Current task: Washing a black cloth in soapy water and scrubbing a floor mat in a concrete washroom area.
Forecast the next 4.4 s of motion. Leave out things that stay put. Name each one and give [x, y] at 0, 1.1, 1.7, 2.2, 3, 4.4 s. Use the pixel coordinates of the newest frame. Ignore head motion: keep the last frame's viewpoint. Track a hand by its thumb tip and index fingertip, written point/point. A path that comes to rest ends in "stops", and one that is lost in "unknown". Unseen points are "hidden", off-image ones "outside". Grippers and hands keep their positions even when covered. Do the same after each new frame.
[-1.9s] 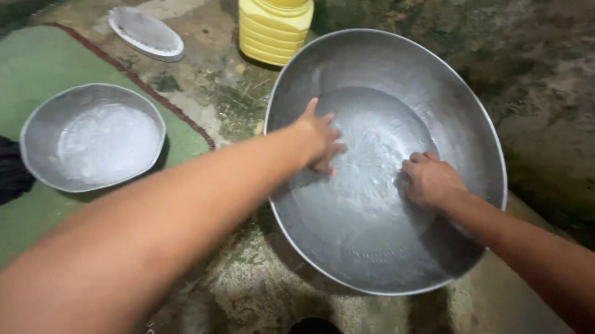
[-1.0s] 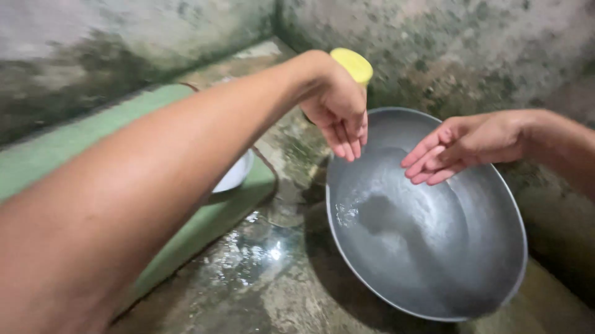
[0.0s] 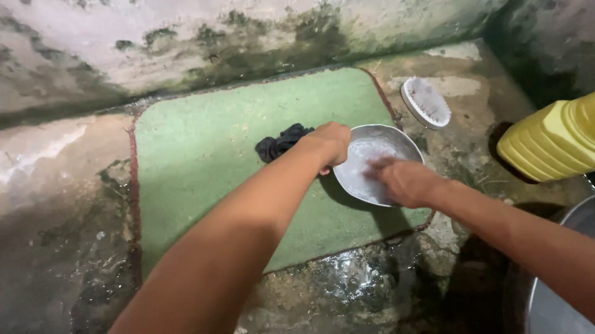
left hand: [329, 156]/[334, 157] [328, 170]/[334, 165] [335, 161]/[341, 161] [332, 160]/[338, 157] [336, 159]/[338, 148] [353, 180]/[337, 158]
right hand: [379, 182]/[363, 171] [376, 190]/[357, 184] [384, 191]/[371, 184] [384, 187]/[361, 177] [379, 189]/[365, 179] [378, 193]/[367, 188]

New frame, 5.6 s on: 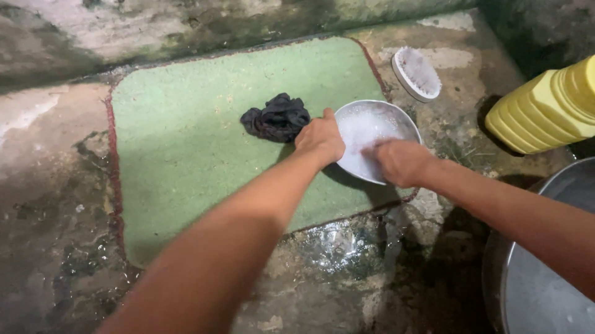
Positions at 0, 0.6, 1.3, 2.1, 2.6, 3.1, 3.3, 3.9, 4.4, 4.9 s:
left hand: [329, 133]/[326, 119] [336, 118]/[337, 108] [337, 118]/[345, 103] [338, 118]/[345, 105] [339, 118]/[345, 105] [337, 119]/[345, 105] [338, 120]/[344, 106] [334, 154]/[323, 130] [348, 126]/[330, 146] [336, 150]/[339, 155]
right hand: [378, 169]/[359, 156] [381, 170]/[358, 159] [387, 178]/[369, 171] [388, 180]/[366, 169] [390, 184]/[367, 177] [391, 176]/[368, 168] [384, 174]/[370, 167] [396, 154]/[371, 144] [380, 175]/[353, 158] [383, 172]/[375, 166]

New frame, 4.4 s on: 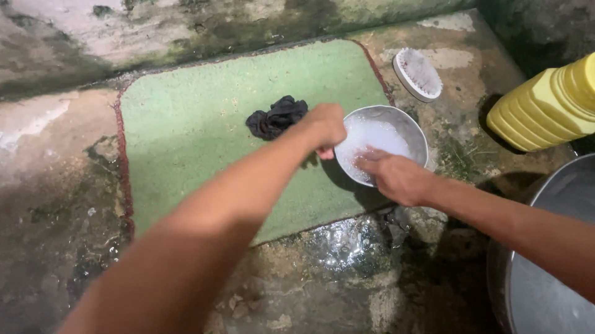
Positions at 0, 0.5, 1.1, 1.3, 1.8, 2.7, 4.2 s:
left hand: [351, 126]/[333, 146] [339, 150]/[343, 155] [344, 152]/[339, 138] [340, 153]/[338, 138] [343, 147]/[342, 134] [344, 147]/[341, 130] [348, 128]/[348, 121]
right hand: [383, 173]/[356, 157] [385, 171]/[377, 166] [387, 176]/[375, 161] [388, 178]/[378, 162] [388, 177]/[371, 167] [394, 179]/[382, 174] [402, 176]/[389, 172]

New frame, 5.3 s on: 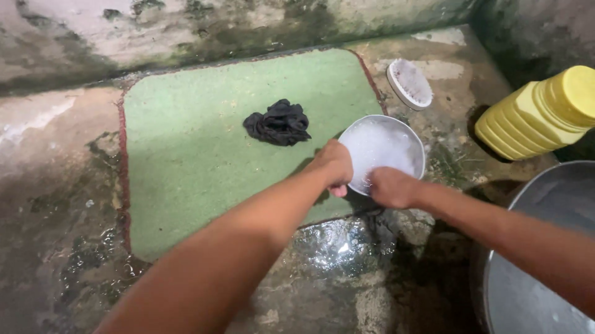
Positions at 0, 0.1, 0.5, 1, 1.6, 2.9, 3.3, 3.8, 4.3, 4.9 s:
left hand: [339, 172]/[340, 166] [338, 179]/[341, 182] [347, 179]/[354, 185] [345, 178]/[349, 189] [328, 150]/[321, 159] [344, 172]/[346, 176] [357, 181]/[359, 193] [359, 182]/[361, 196] [353, 180]/[355, 192] [338, 148]/[334, 142]
right hand: [378, 189]/[377, 188] [378, 188]/[380, 183] [383, 186]/[386, 186] [384, 190]/[389, 188] [372, 161]/[362, 147] [380, 192]/[379, 184] [379, 193]/[373, 182] [379, 192]/[376, 188] [380, 192]/[369, 181] [380, 163]/[366, 152]

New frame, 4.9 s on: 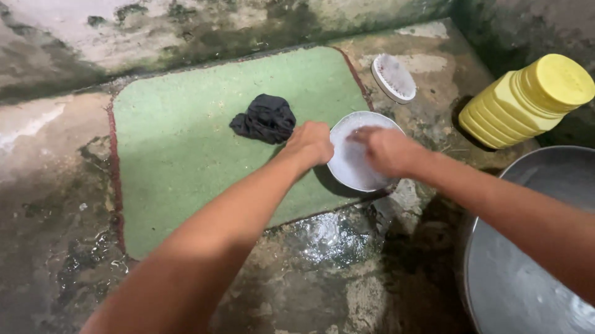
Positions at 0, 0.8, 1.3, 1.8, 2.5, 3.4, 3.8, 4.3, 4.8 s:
left hand: [326, 144]/[322, 139] [315, 150]/[318, 154] [343, 157]/[359, 130] [363, 152]/[368, 152] [338, 166]/[336, 166] [335, 158]/[335, 161] [353, 131]/[359, 122] [322, 137]/[339, 129] [263, 138]/[270, 132]
right hand: [367, 157]/[354, 148] [367, 161]/[348, 153] [372, 171]/[361, 164] [381, 159]/[380, 149] [372, 168]/[373, 167] [371, 177]/[359, 171] [376, 136]/[366, 125] [378, 139]/[364, 127] [305, 117]/[300, 113]

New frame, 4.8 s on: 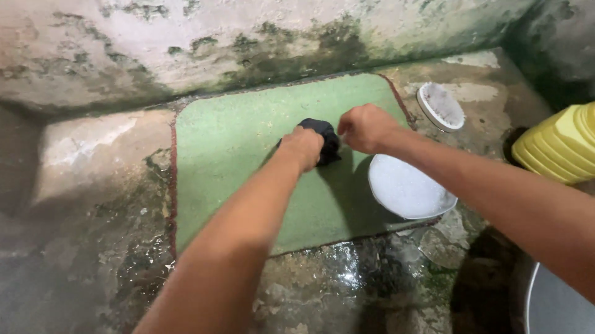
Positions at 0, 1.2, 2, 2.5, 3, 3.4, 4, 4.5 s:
black cloth: [316, 141] [416, 93] [494, 92] [442, 125] [427, 148] [406, 182] [424, 175] [408, 166]
left hand: [306, 154]/[313, 148] [395, 51]/[388, 34] outside [495, 6]/[461, 10] [445, 76]/[430, 68] [403, 172]/[402, 167] [397, 168]/[404, 166] [407, 158]/[396, 152]
right hand: [349, 136]/[343, 131] [484, 59]/[473, 63] outside [469, 104]/[461, 108] [470, 120]/[463, 117] [420, 174]/[412, 164] [422, 169]/[414, 161] [430, 160]/[427, 155]

